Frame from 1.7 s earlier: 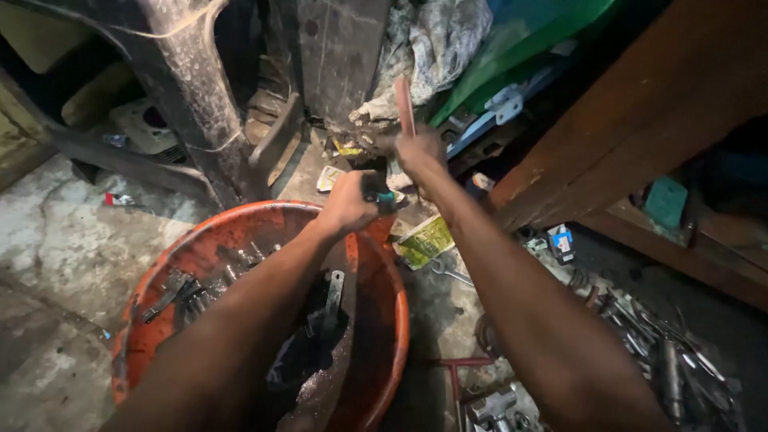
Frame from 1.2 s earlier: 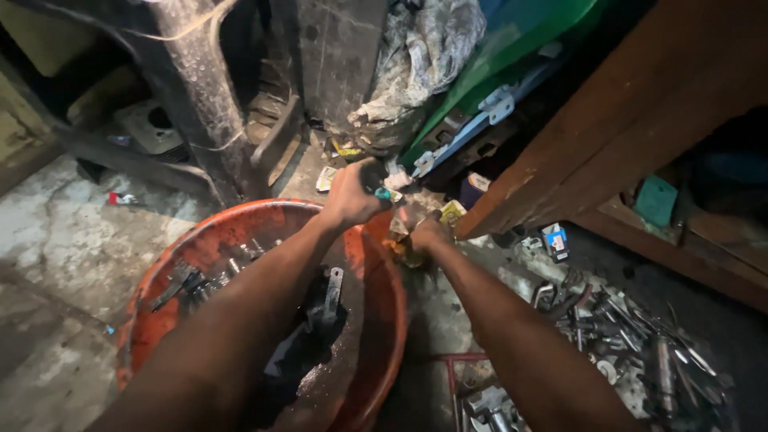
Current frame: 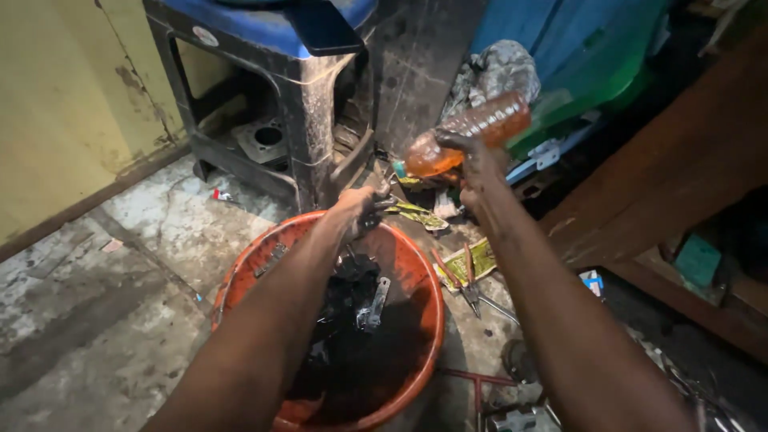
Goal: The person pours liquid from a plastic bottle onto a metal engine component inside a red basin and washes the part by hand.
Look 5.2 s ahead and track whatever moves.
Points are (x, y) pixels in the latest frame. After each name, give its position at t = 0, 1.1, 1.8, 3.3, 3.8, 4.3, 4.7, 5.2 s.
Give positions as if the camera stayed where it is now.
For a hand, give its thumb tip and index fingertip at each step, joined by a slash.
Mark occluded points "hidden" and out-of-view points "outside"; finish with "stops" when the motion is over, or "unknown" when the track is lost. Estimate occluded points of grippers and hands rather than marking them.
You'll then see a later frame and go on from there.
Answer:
clear plastic bottle of amber liquid with green cap: (466, 134) (413, 100) (384, 92) (406, 159) (423, 153) (420, 151) (415, 149) (421, 151)
left hand: (382, 188)/(385, 197) (352, 198)/(348, 213) (343, 198)/(336, 205) (338, 207)/(337, 215) (332, 195)/(315, 208) (333, 198)/(337, 197) (261, 178)/(298, 192) (308, 180)/(294, 204)
right hand: (437, 135)/(438, 137) (380, 130)/(424, 82) (348, 124)/(394, 76) (370, 171)/(419, 139) (383, 171)/(435, 147) (383, 165)/(442, 141) (378, 164)/(444, 139) (389, 163)/(460, 139)

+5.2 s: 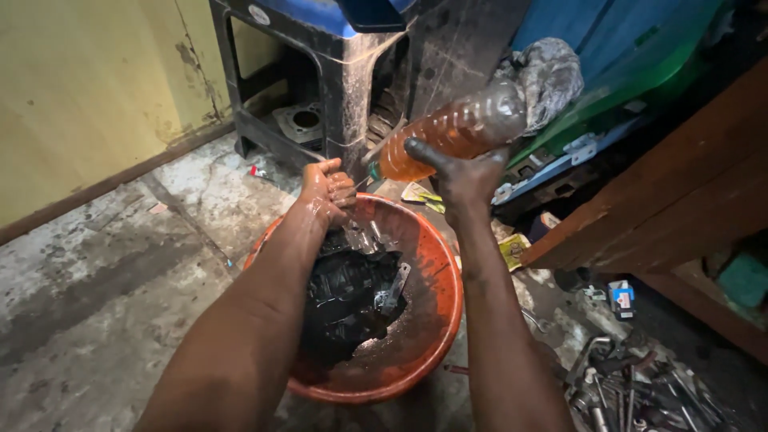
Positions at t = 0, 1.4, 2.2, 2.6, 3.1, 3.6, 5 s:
clear plastic bottle of amber liquid with green cap: (450, 132) (454, 125) (450, 124) (446, 132) (443, 132) (461, 129) (439, 160)
left hand: (339, 159)/(325, 180) (381, 222)/(365, 227) (374, 191)/(375, 199) (366, 183)/(368, 191) (344, 169)/(348, 186) (372, 194)/(386, 188) (324, 204)/(326, 202)
right hand: (416, 141)/(490, 123) (421, 138)/(462, 107) (416, 132)/(466, 105) (423, 139)/(468, 108) (419, 140)/(463, 106) (433, 134)/(481, 109) (418, 170)/(465, 136)

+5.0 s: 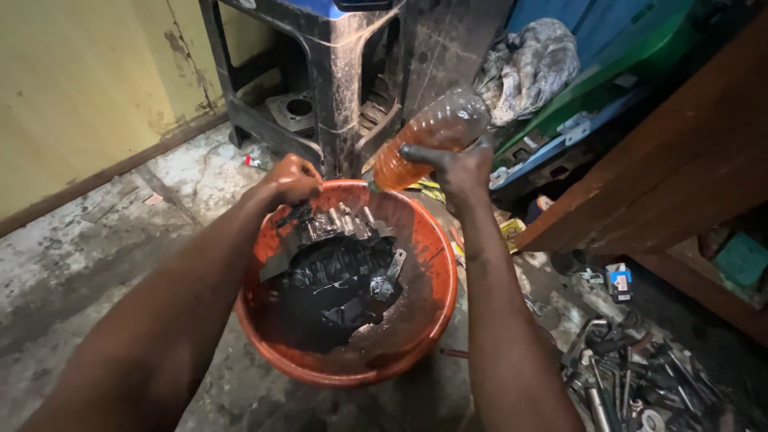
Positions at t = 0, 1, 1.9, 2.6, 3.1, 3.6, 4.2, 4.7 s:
clear plastic bottle of amber liquid with green cap: (430, 138) (440, 142) (454, 140) (448, 149) (456, 150) (473, 133) (453, 143) (449, 147)
dark metal engine casing: (336, 266) (336, 266) (336, 266) (336, 266) (348, 264) (360, 257) (358, 254) (344, 256)
left hand: (318, 188)/(320, 186) (362, 205)/(356, 198) (361, 204)/(369, 195) (364, 217)/(369, 205) (372, 225)/(375, 218) (355, 212)/(355, 207) (348, 207)/(353, 204) (349, 205)/(346, 204)
right hand: (409, 148)/(456, 113) (411, 154)/(450, 128) (428, 146)/(463, 124) (422, 156)/(461, 134) (428, 157)/(465, 135) (446, 139)/(495, 113) (434, 149)/(480, 122) (427, 153)/(463, 126)

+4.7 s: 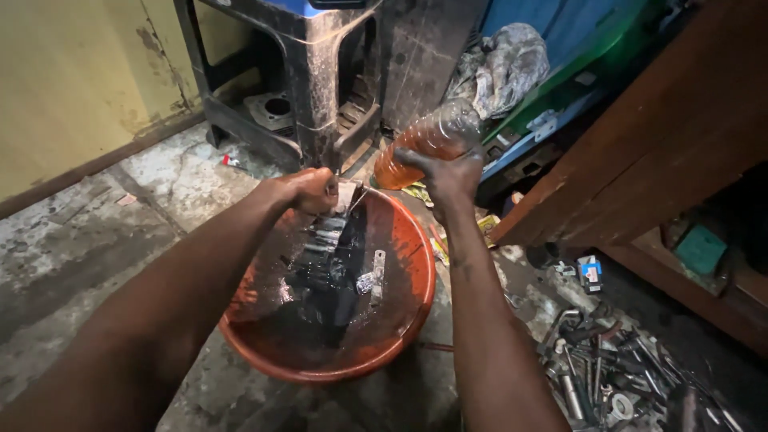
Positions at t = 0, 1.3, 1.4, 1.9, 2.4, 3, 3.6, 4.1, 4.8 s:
clear plastic bottle of amber liquid with green cap: (426, 144) (351, 141) (340, 143) (345, 136) (347, 139) (398, 165) (398, 165) (387, 168) (388, 169)
dark metal engine casing: (326, 254) (325, 253) (325, 252) (326, 252) (324, 254) (318, 254) (314, 253) stops
left hand: (331, 204)/(328, 203) (311, 184)/(320, 198) (309, 181)/(319, 199) (306, 176)/(322, 194) (315, 187)/(324, 195) (320, 198)/(317, 211) (318, 208)/(308, 213) (311, 206)/(301, 212) (301, 203)/(296, 215)
right hand: (405, 151)/(439, 125) (322, 160)/(368, 123) (316, 166)/(359, 126) (317, 149)/(358, 115) (319, 154)/(363, 120) (384, 166)/(410, 152) (390, 166)/(417, 145) (373, 170)/(394, 159) (372, 165)/(393, 155)

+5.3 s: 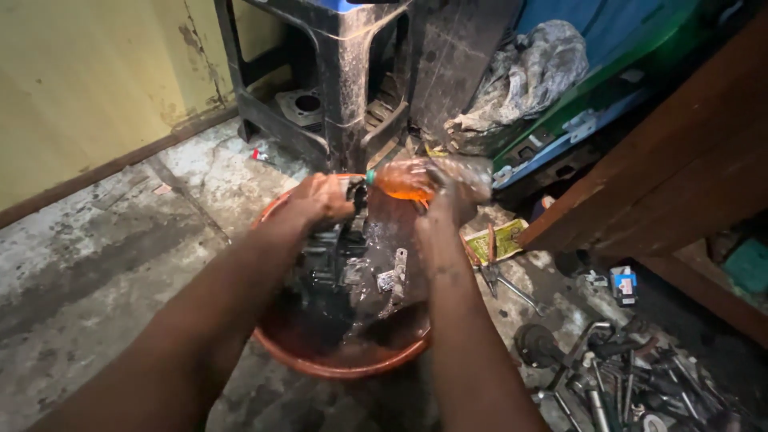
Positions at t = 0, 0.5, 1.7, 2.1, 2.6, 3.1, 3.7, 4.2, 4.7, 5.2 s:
clear plastic bottle of amber liquid with green cap: (430, 180) (453, 180) (434, 182) (438, 181) (434, 182) (448, 170) (397, 137) (375, 140) (386, 150) (383, 147)
dark metal engine casing: (329, 250) (328, 233) (330, 242) (329, 244) (329, 253) (323, 235) (320, 239) (316, 254) (324, 269) (321, 279)
left hand: (353, 204)/(343, 200) (366, 192)/(358, 181) (356, 204)/(349, 188) (350, 191)/(347, 186) (359, 202)/(344, 186) (336, 189)/(325, 167) (311, 191)/(298, 202) (317, 199)/(310, 211) (315, 214)/(314, 225) (301, 228)/(302, 245)
right hand: (430, 166)/(440, 170) (453, 169)/(467, 170) (436, 179)/(439, 171) (436, 178)/(447, 173) (434, 176)/(442, 173) (457, 166)/(449, 157) (381, 137)/(413, 117) (363, 134)/(406, 116) (382, 143)/(402, 119) (366, 144)/(401, 117)

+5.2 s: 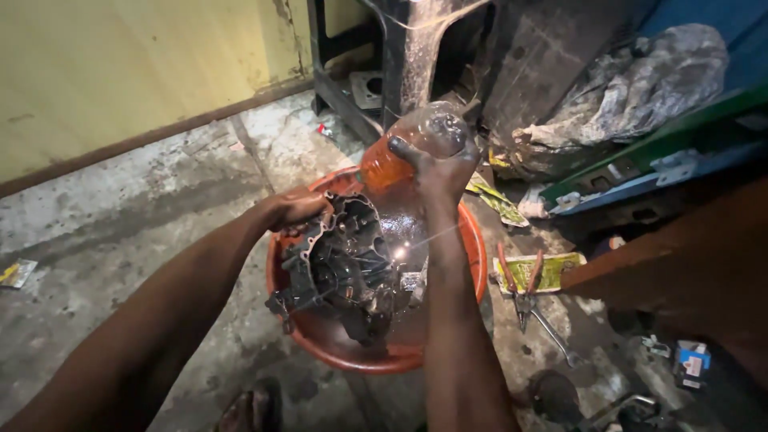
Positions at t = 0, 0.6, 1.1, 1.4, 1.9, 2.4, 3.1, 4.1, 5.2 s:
clear plastic bottle of amber liquid with green cap: (414, 146) (410, 143) (417, 143) (424, 145) (436, 158) (442, 159) (443, 154) (444, 155) (442, 135)
dark metal engine casing: (336, 264) (342, 257) (329, 252) (318, 244) (315, 232) (312, 240) (325, 233) (322, 239) (318, 227)
left hand: (328, 210)/(325, 226) (335, 194)/(336, 202) (344, 194)/(329, 205) (347, 203)/(332, 203) (364, 195)/(338, 183) (340, 207)/(321, 199) (352, 190)/(345, 193) (355, 196)/(333, 198) (349, 207)/(341, 185)
right hand: (395, 141)/(442, 116) (393, 139)/(438, 119) (401, 136)/(447, 119) (407, 140)/(439, 122) (439, 147)/(467, 135) (438, 150)/(470, 138) (451, 152)/(467, 140) (444, 156)/(475, 149) (428, 126)/(472, 103)

